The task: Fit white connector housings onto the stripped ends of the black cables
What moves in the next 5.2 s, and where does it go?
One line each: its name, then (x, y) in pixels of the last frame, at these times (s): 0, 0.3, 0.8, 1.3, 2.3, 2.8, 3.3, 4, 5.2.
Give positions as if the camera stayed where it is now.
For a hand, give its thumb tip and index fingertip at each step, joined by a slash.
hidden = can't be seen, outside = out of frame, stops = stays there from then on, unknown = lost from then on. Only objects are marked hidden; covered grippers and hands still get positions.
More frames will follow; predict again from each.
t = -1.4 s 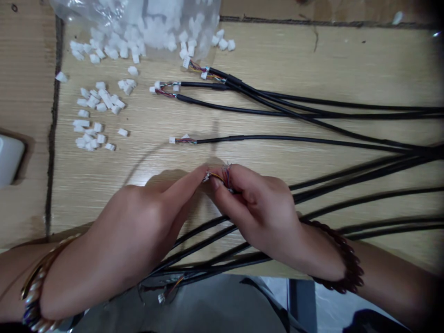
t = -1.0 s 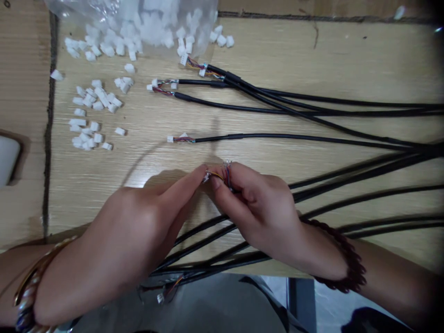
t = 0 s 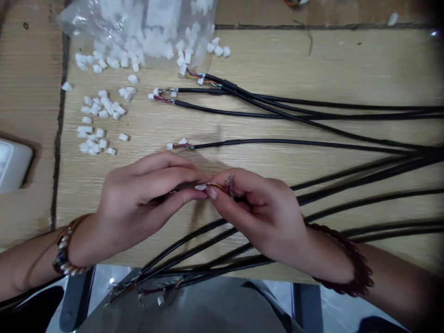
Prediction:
black cable with stripped colored wires: (319, 192) (319, 194) (319, 193) (323, 191) (323, 190) (319, 188) (314, 187) (307, 188) (295, 190)
small white connector housing: (201, 187) (203, 190) (203, 192) (206, 190) (203, 187) (207, 191) (208, 188) (204, 193) (201, 196)
black thread snips: (173, 191) (171, 193) (170, 201) (169, 210) (162, 183) (169, 199) (165, 199) (164, 205) (161, 208)
left hand: (201, 188)/(210, 185) (197, 190)/(205, 191) (196, 193)/(205, 189) (175, 201)/(199, 194) (189, 183)/(197, 191) (191, 200)/(189, 221) (189, 200)/(191, 215) (186, 207)/(201, 208) (183, 214)/(217, 196)
right hand: (207, 188)/(211, 202) (210, 192)/(223, 213) (211, 196)/(238, 224) (209, 199)/(224, 221) (208, 188)/(211, 206) (212, 189)/(216, 211) (208, 198)/(203, 207) (203, 199)/(200, 210) (198, 203)/(198, 211)

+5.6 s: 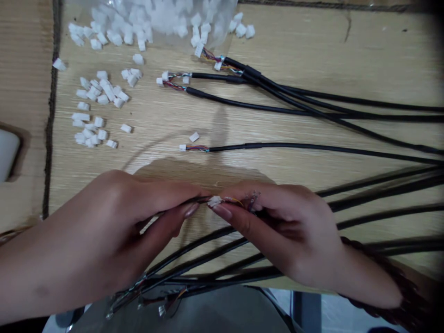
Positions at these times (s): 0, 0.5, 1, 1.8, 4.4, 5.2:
black cable with stripped colored wires: (340, 203) (369, 202) (384, 204) (384, 203) (360, 201) (348, 204)
small white connector housing: (214, 201) (226, 205) (229, 203) (226, 202) (215, 208) (210, 206)
left hand: (196, 217)/(236, 204) (194, 217)/(222, 225) (199, 215)/(235, 220) (198, 214)/(223, 226) (196, 213)/(241, 208) (194, 214)/(221, 228)
right hand: (214, 206)/(213, 219) (219, 207)/(219, 215) (218, 204)/(220, 214) (221, 205)/(223, 211) (214, 212)/(214, 223) (214, 213)/(207, 217)

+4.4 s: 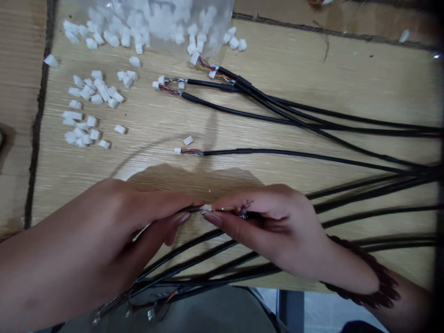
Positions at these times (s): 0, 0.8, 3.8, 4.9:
black cable with stripped colored wires: (332, 203) (322, 206) stops
small white connector housing: (206, 209) (202, 208) (203, 200) (201, 198)
black thread snips: (166, 219) (169, 219) hidden (172, 207)
left hand: (188, 214)/(230, 210) (186, 215)/(211, 229) (182, 218)/(221, 201) (189, 209)/(215, 208)
right hand: (206, 213)/(205, 224) (206, 214)/(198, 218) (210, 210)/(203, 217) (208, 205)/(209, 225)

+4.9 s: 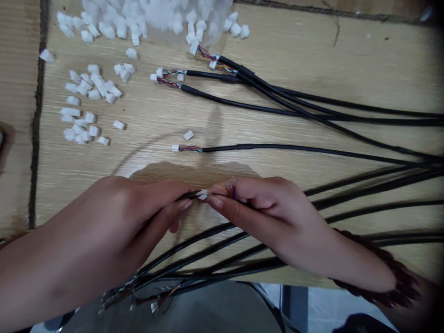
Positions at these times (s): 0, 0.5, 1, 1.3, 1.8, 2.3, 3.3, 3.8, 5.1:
black cable with stripped colored wires: (329, 201) (341, 203) (355, 206) (365, 207) (368, 207) (371, 207) (363, 204) (363, 204) (374, 206)
small white connector housing: (203, 194) (208, 193) (205, 196) (205, 199) (204, 199) (205, 201) (208, 215) (209, 212) (213, 217)
black thread snips: (173, 203) (169, 191) (173, 191) (169, 186) (169, 185) (169, 189) (166, 208) (165, 208) (167, 213)
left hand: (190, 206)/(217, 203) (214, 203)/(215, 195) (211, 199)/(209, 196) (215, 202)/(210, 195) (212, 201)/(213, 196) (220, 203)/(213, 195) (204, 208)/(207, 209) (194, 199)/(203, 213) (194, 206)/(205, 215)
right hand: (210, 201)/(211, 221) (211, 203)/(212, 203) (213, 201)/(221, 211) (215, 203)/(225, 203) (211, 200)/(217, 204) (217, 198)/(223, 201) (210, 213)/(218, 213) (213, 208)/(217, 214) (223, 221)/(212, 219)

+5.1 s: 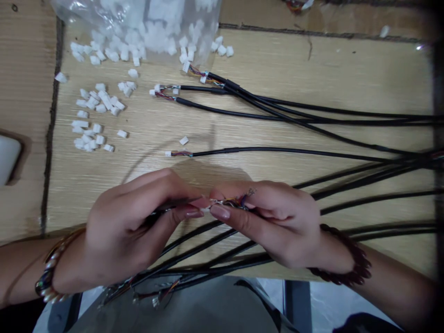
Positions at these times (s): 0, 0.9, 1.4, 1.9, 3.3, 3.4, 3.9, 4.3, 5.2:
black cable with stripped colored wires: (327, 191) (346, 195) (352, 196) (342, 195) (336, 192) (334, 192) (335, 196) stops
small white connector housing: (205, 210) (205, 199) (203, 198) (203, 209) (202, 200) (202, 200) (201, 198) (201, 198) (203, 207)
black thread snips: (165, 208) (157, 191) (156, 204) (154, 216) (167, 188) (168, 187) (169, 186) (167, 186) (167, 215)
left hand: (189, 202)/(199, 208) (202, 199)/(203, 193) (193, 198)/(206, 196) (189, 205)/(201, 208) (208, 199)/(202, 194) (208, 198)/(201, 195) (209, 199)/(204, 195) (205, 199)/(202, 194) (184, 207)/(204, 206)
right hand: (214, 214)/(204, 212) (211, 201)/(206, 210) (213, 203)/(218, 201) (211, 213)/(215, 212) (210, 207)/(218, 205) (210, 205)/(220, 203) (207, 206)/(218, 203) (207, 205)/(218, 205) (206, 206)/(211, 206)

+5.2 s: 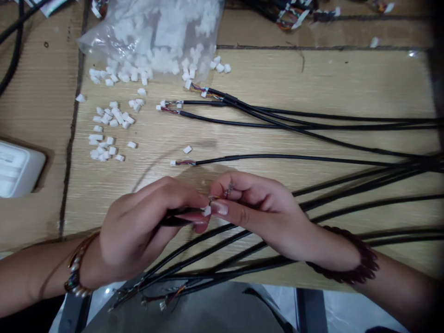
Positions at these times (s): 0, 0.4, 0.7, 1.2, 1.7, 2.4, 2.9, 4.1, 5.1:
black cable with stripped colored wires: (321, 199) (314, 200) (312, 199) (308, 200) (313, 201) (318, 201) (319, 199) (315, 198) (376, 205)
small white connector housing: (206, 211) (206, 212) (205, 211) (204, 208) (205, 203) (202, 200) (202, 202) (199, 199) (203, 194)
black thread snips: (173, 219) (180, 225) (180, 224) (180, 221) (182, 216) (179, 219) (184, 232) (175, 228) (168, 177)
left hand: (189, 212)/(207, 210) (191, 216)/(206, 211) (191, 217)/(205, 209) (192, 213)/(202, 207) (196, 212)/(198, 203) (185, 212)/(193, 209) (186, 214)/(199, 217) (191, 212)/(193, 223) (208, 190)/(199, 196)
right hand: (208, 210)/(213, 210) (205, 210)/(213, 210) (204, 207)/(212, 209) (203, 208)/(213, 209) (202, 211)/(210, 205) (208, 206)/(193, 208) (208, 213)/(201, 209) (210, 207)/(204, 212) (227, 215)/(216, 205)

